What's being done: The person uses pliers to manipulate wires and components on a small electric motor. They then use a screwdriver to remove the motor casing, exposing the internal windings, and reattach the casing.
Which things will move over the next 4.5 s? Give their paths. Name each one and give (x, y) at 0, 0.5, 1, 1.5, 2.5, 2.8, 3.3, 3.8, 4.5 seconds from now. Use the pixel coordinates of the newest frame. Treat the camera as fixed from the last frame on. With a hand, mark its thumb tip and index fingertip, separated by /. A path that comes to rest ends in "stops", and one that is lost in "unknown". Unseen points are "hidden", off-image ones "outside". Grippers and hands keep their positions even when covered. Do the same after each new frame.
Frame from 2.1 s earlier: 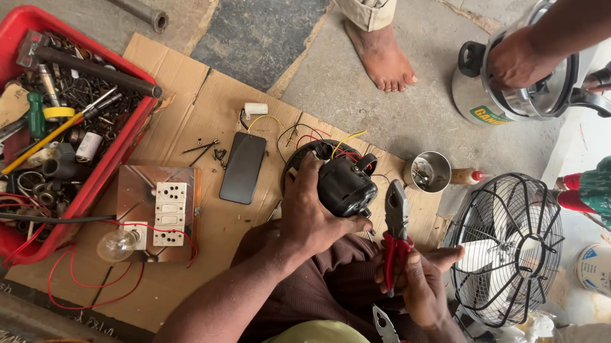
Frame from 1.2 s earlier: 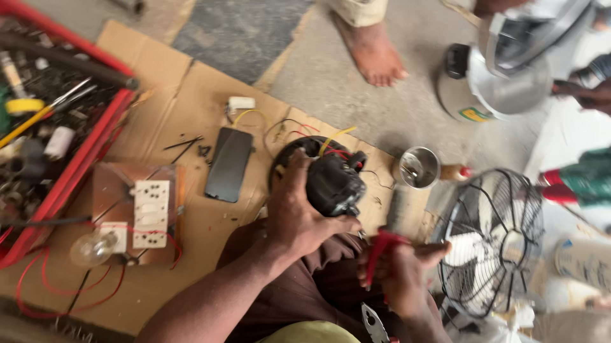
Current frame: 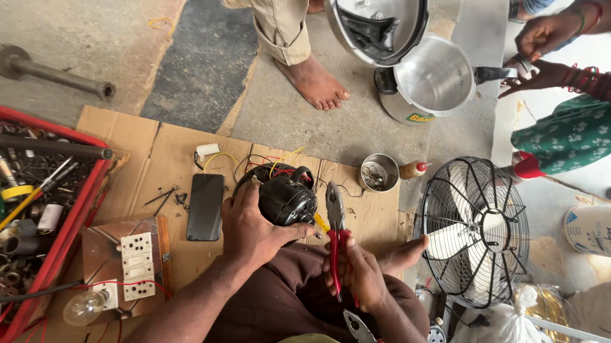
black electric fan motor: (285, 199) (287, 187) (293, 182) (301, 160) (298, 132) (295, 129) (292, 116) (291, 111) (297, 111)
round black motor end cover: (300, 210) (300, 196) (309, 186) (310, 159) (305, 123) (302, 120) (300, 105) (307, 115) (308, 127)
pliers with dark red handles: (337, 233) (338, 238) (345, 226) (350, 200) (334, 170) (331, 170) (330, 160) (370, 169) (350, 185)
left hand: (310, 231)/(257, 178) (311, 219)/(257, 167) (319, 184)/(260, 172) (304, 130)/(266, 161) (287, 86)/(267, 125) (286, 82)/(267, 129) (286, 67)/(279, 97) (316, 110)/(264, 100) (309, 154)/(271, 91)
right hand: (354, 239)/(327, 247) (356, 245)/(329, 258) (362, 235)/(334, 243) (375, 206)/(327, 228) (352, 176)/(323, 185) (342, 180)/(321, 209) (345, 165)/(319, 181) (364, 187)/(357, 197) (360, 191)/(342, 207)

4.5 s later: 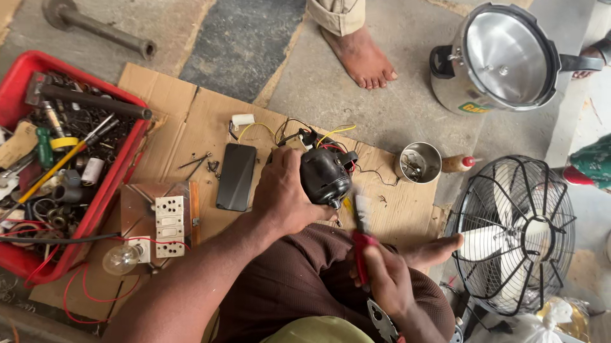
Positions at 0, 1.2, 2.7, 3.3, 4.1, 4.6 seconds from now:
black electric fan motor: (324, 174) (326, 184) (324, 176) (338, 214) (327, 208) (321, 199)
round black motor end cover: (332, 191) (332, 200) (334, 194) (351, 238) (343, 235) (338, 222)
pliers with dark red handles: (363, 236) (367, 242) (387, 225) (388, 260) (377, 256) (420, 246)
left hand: (330, 214)/(302, 153) (329, 225)/(302, 164) (333, 215)/(298, 157) (351, 269)/(306, 182) (340, 262)/(295, 177) (333, 253)/(291, 174)
right hand: (372, 248)/(353, 253) (385, 251)/(363, 238) (409, 238)/(375, 238) (410, 270)/(379, 260) (388, 272)/(365, 264) (432, 262)/(406, 247)

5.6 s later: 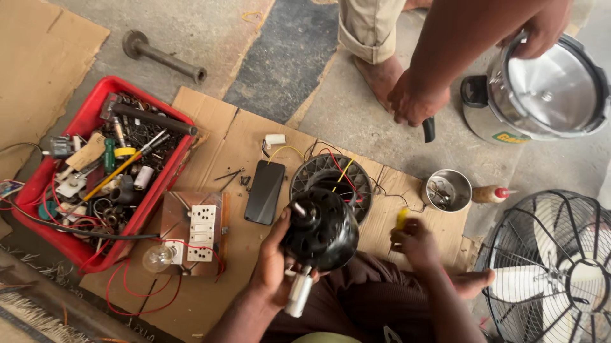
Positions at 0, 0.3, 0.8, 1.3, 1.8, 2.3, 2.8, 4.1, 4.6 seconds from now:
black electric fan motor: (320, 233) (282, 277) (290, 263) (287, 259) (285, 259) (285, 256) (284, 263) (272, 251) (275, 245)
round black motor end cover: (311, 225) (290, 284) (303, 275) (296, 268) (293, 268) (292, 266) (291, 270) (289, 270) (300, 271)
small yellow screwdriver: (402, 219) (420, 258) (329, 227) (278, 211) (262, 203) (267, 219) (241, 216) (311, 212) (311, 212)
left hand: (284, 211)/(315, 218) (274, 274)/(266, 259) (312, 301)/(271, 247) (311, 299)/(262, 240) (312, 298)/(261, 238) (311, 295)/(261, 237) (310, 301)/(259, 228) (282, 239)/(261, 238) (290, 245)/(262, 239)
right hand: (389, 226)/(394, 216) (424, 258)/(431, 222) (338, 238)/(341, 196) (286, 229)/(283, 180) (278, 218)/(270, 167) (297, 236)/(294, 204) (256, 226)/(244, 191) (279, 296)/(287, 229) (295, 281)/(314, 249)

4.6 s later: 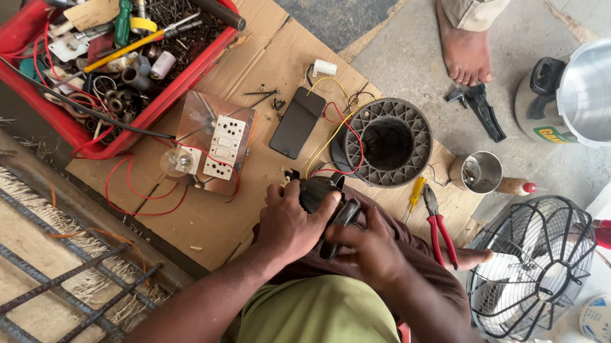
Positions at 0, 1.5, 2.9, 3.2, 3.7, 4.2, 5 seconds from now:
round black motor end cover: (341, 228) (394, 199) (398, 188) stops
left hand: (337, 202)/(299, 187) (333, 186)/(288, 183) (328, 240)/(296, 183) (327, 240)/(295, 182) (327, 241)/(295, 183) (328, 238)/(295, 180) (332, 232)/(297, 176)
right hand: (336, 236)/(346, 209) (416, 199)/(394, 187) (340, 237)/(344, 222) (339, 238)/(343, 224) (340, 238)/(344, 228) (339, 235)/(343, 226) (342, 231)/(346, 219)

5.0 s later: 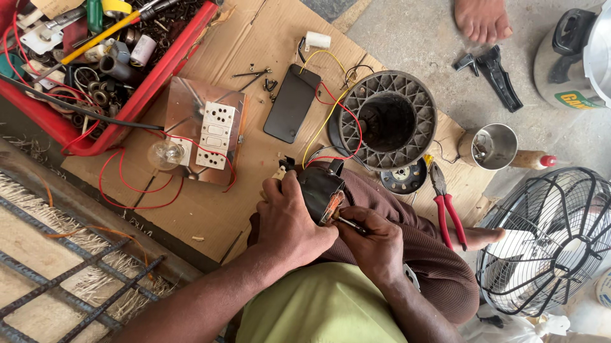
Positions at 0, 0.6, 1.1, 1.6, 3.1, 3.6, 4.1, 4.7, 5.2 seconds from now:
black electric fan motor: (321, 193) (321, 191) (321, 191) (312, 193) (295, 189) (293, 189) (310, 183) (316, 179) (305, 181)
round black motor end cover: (403, 175) (403, 175) (403, 175) (403, 175) (403, 175) (403, 175) (402, 171) (497, 211) (448, 206)
left hand: (328, 229)/(290, 173) (330, 227)/(290, 167) (331, 226)/(290, 169) (319, 224)/(286, 167) (310, 216)/(274, 164) (305, 214)/(276, 158) (326, 176)/(302, 172) (331, 154)/(318, 170) (325, 158)/(285, 164)
right hand: (339, 225)/(344, 213) (341, 225)/(346, 213) (346, 229)/(351, 218) (435, 229)/(433, 223) (459, 177)/(460, 176) (463, 177)/(465, 175) (409, 177)/(416, 173) (535, 219)/(479, 191) (472, 214)/(433, 191)

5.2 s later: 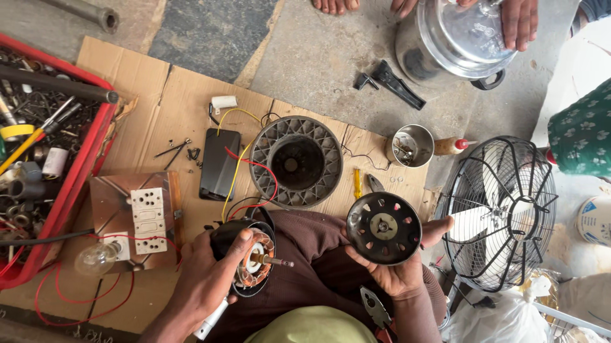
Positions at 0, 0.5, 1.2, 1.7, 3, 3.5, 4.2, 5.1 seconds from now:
black electric fan motor: (243, 253) (248, 250) (249, 250) (247, 248) (253, 246) (255, 243) (255, 242) (258, 249)
round black motor end cover: (384, 228) (322, 251) (283, 260) (276, 261) (274, 260) (269, 248) (268, 246) (273, 258)
pliers with dark red handles: (377, 189) (377, 189) (377, 189) (377, 189) (377, 189) (377, 189) (377, 189) (392, 204)
left hand: (250, 229)/(224, 240) (256, 230)/(225, 236) (257, 230)/(230, 234) (254, 230)/(227, 239) (250, 232)/(226, 230) (293, 274)/(220, 232) (291, 267)/(224, 242) (286, 294)/(227, 236)
right hand: (409, 226)/(372, 213) (340, 259)/(333, 232) (292, 284)/(300, 243) (287, 283)/(295, 242) (280, 302)/(291, 219) (271, 299)/(289, 216) (280, 288)/(280, 213) (378, 216)/(399, 199)

